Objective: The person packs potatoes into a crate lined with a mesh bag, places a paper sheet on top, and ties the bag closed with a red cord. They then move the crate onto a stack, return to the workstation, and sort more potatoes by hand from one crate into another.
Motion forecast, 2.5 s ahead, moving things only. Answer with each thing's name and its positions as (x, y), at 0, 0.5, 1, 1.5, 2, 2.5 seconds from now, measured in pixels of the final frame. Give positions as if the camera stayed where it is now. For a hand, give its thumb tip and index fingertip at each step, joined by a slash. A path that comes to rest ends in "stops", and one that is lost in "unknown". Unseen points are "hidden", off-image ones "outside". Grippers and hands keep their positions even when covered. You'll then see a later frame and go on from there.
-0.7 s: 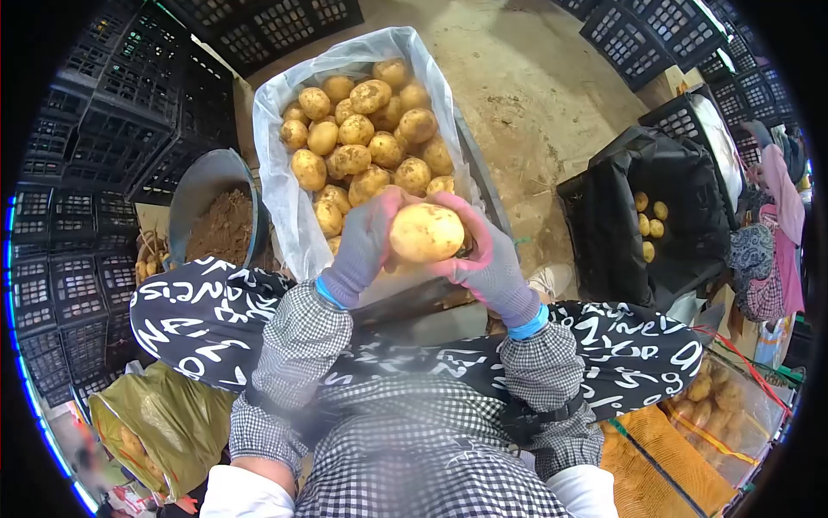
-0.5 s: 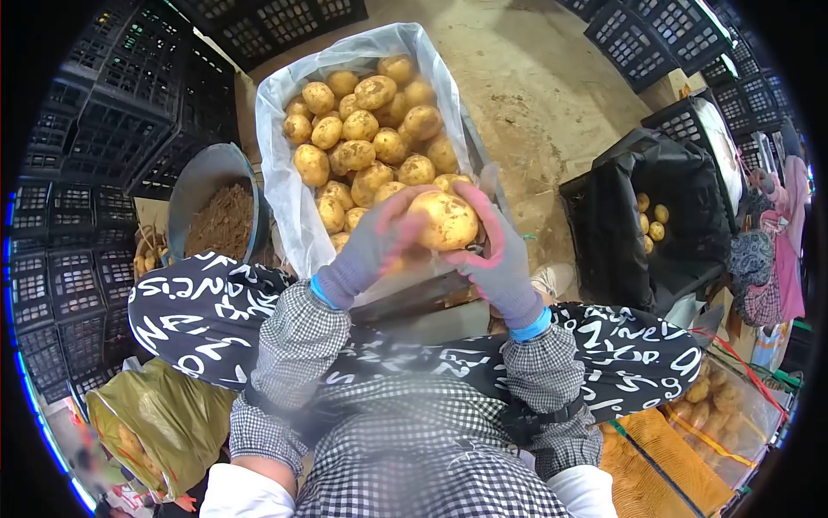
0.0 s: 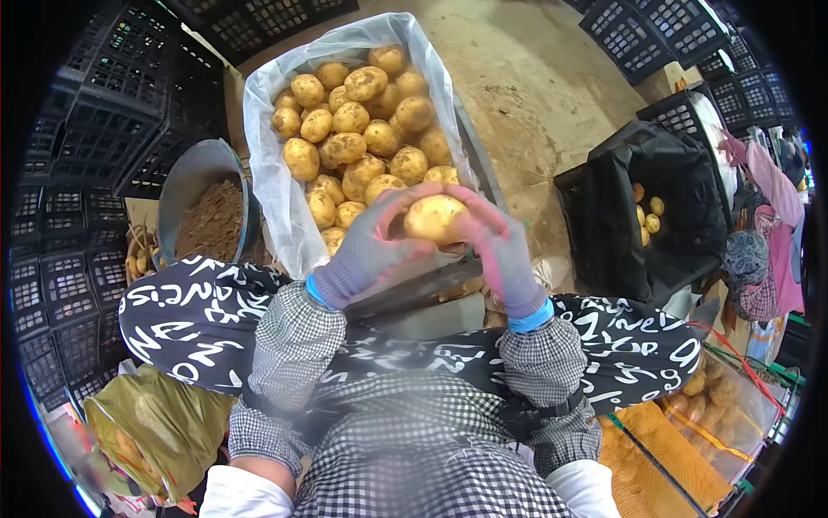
large yellow potato: (436, 219) (441, 208) (436, 217) (440, 218) (459, 235) hidden
yellow potato: (321, 208) (321, 208) (321, 208) (321, 208) (321, 208) (340, 190)
left hand: (435, 252)/(435, 192) (439, 241)/(428, 170) (406, 198)/(425, 181) (416, 200)/(433, 195) (420, 217)/(425, 211) (345, 207)/(349, 178)
right hand: (462, 215)/(454, 191) (445, 243)/(464, 179) (467, 214)/(459, 188) (443, 247)/(455, 190) (480, 223)/(477, 206) (633, 198)/(641, 182)

